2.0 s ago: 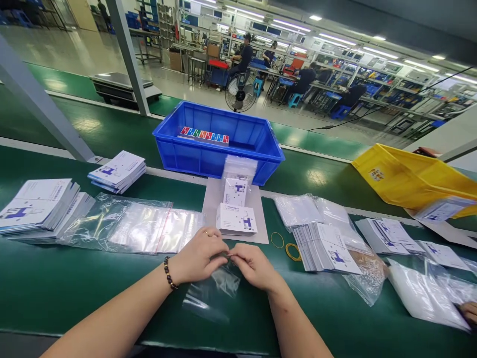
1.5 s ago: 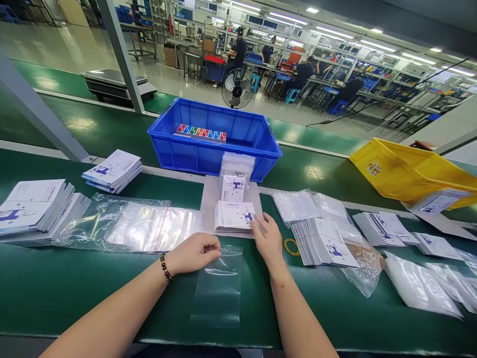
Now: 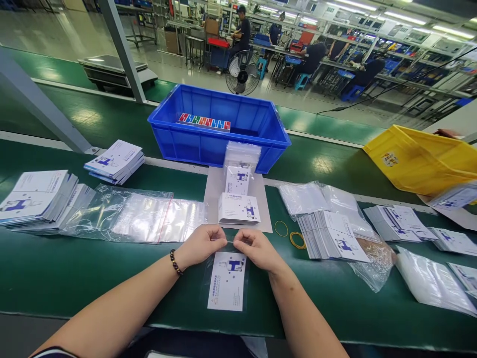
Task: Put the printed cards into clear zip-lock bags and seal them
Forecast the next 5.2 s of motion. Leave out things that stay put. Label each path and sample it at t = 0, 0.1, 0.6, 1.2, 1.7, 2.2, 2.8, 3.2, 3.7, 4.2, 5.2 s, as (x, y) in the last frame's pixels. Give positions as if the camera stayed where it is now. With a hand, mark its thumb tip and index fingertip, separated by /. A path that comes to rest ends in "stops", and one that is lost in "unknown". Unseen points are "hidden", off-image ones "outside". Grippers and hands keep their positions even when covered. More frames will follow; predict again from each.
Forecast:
clear zip-lock bag: hidden hidden (185, 221) (209, 256) (212, 259) (215, 256) (222, 269) (217, 275) (222, 274) stops
white and purple printed card: (240, 207) (240, 207) (240, 207) (240, 207) (240, 207) (240, 207) (240, 207) (246, 205) (229, 263) (220, 279) (221, 279)
left hand: (228, 240)/(224, 245) (228, 241)/(226, 246) (198, 223)/(191, 229) (225, 235)/(216, 250) (227, 233)/(223, 242) (220, 229)/(213, 241) (218, 239)/(213, 246) (221, 244)/(220, 251) (228, 245)/(227, 251) (227, 239)/(223, 244) (227, 239)/(223, 245)
right hand: (234, 242)/(237, 247) (233, 242)/(235, 248) (233, 239)/(231, 236) (227, 237)/(220, 233) (229, 236)/(226, 244) (226, 238)/(223, 233) (243, 230)/(241, 225) (264, 212)/(266, 203) (242, 237)/(239, 239) (232, 246)/(230, 239) (233, 240)/(235, 245)

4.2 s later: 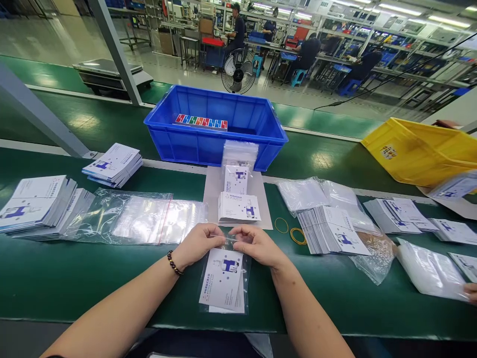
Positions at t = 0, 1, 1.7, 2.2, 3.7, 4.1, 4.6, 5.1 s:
clear zip-lock bag: hidden hidden (184, 220) (209, 236) (218, 261) (224, 268) (220, 273) (224, 272)
white and purple printed card: (240, 207) (240, 207) (240, 207) (240, 207) (240, 207) (240, 207) (250, 209) (227, 273)
left hand: (227, 237)/(223, 243) (227, 237)/(224, 243) (211, 223)/(207, 232) (207, 226)/(202, 235) (220, 238)/(221, 238) (222, 235)/(225, 218) (223, 243)/(223, 247) (228, 243)/(228, 249)
right hand: (232, 244)/(230, 238) (234, 238)/(236, 243) (233, 237)/(233, 240) (222, 237)/(218, 231) (231, 243)/(228, 249) (261, 213)/(258, 214) (271, 208)/(272, 211) (238, 239)/(237, 242)

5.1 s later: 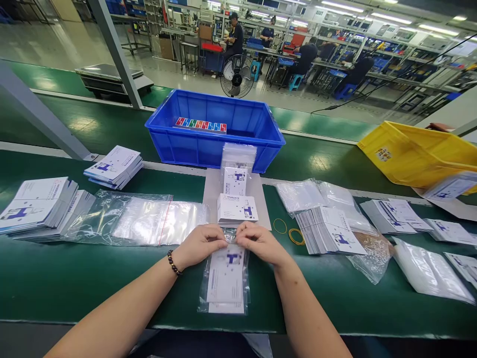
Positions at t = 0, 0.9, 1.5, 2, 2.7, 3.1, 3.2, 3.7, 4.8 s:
clear zip-lock bag: (224, 271) (224, 273) (223, 273) (224, 275) (223, 281) (223, 281) (223, 281) hidden hidden
white and purple printed card: (227, 272) (225, 281) (222, 279) (224, 281) stops
clear zip-lock bag: hidden hidden hidden (185, 223) (214, 248) (208, 253) (210, 255) (222, 269) (223, 270)
left hand: (227, 243)/(228, 249) (228, 240)/(225, 244) (226, 238)/(223, 243) (225, 235)/(224, 241) (216, 229)/(207, 241) (223, 228)/(218, 242) (225, 230)/(219, 243) (224, 235)/(214, 246) (225, 237)/(225, 218)
right hand: (237, 239)/(236, 243) (230, 241)/(231, 244) (232, 240)/(232, 245) (229, 241)/(231, 249) (225, 236)/(220, 227) (222, 238)/(217, 231) (225, 236)/(221, 237) (233, 228)/(231, 233) (260, 211)/(260, 213)

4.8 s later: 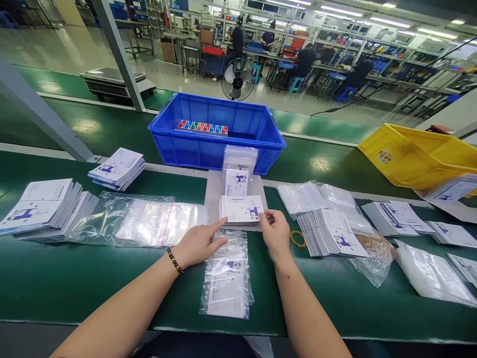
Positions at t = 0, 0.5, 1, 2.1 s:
white and purple printed card: (242, 209) (241, 210) (249, 204) (227, 282)
left hand: (226, 239)/(227, 219) (227, 241)/(229, 221) (227, 240)/(230, 224) (230, 243)/(228, 242)
right hand: (262, 213)/(261, 215) (257, 214)/(259, 218) (266, 212)/(268, 213) (236, 245)/(231, 238)

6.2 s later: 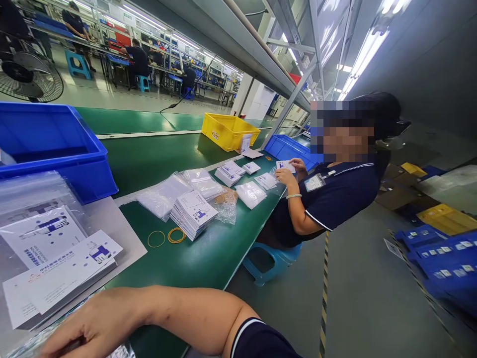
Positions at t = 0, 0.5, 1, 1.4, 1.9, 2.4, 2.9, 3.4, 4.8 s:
clear zip-lock bag: hidden (80, 346) outside outside outside outside outside outside outside
white and purple printed card: (73, 271) (73, 271) (73, 271) (75, 264) outside outside outside outside outside

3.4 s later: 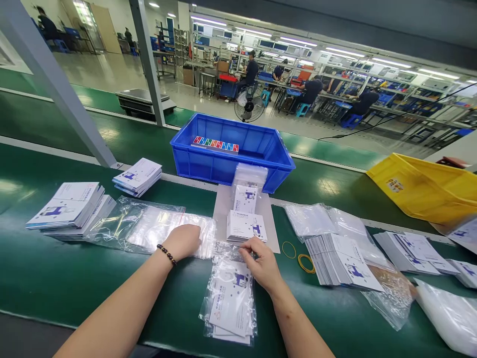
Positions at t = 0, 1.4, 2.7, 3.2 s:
clear zip-lock bag: (231, 292) (231, 304) hidden hidden
clear zip-lock bag: (195, 236) (228, 282) (229, 287) (230, 287)
white and purple printed card: (247, 226) (247, 226) (258, 225) (237, 274)
left hand: (198, 238)/(195, 243) (234, 251)/(225, 262) (235, 258)/(238, 248) (238, 257)/(237, 263)
right hand: (242, 249)/(240, 252) (242, 248)/(240, 246) (276, 229)/(276, 234) (254, 253)/(249, 251)

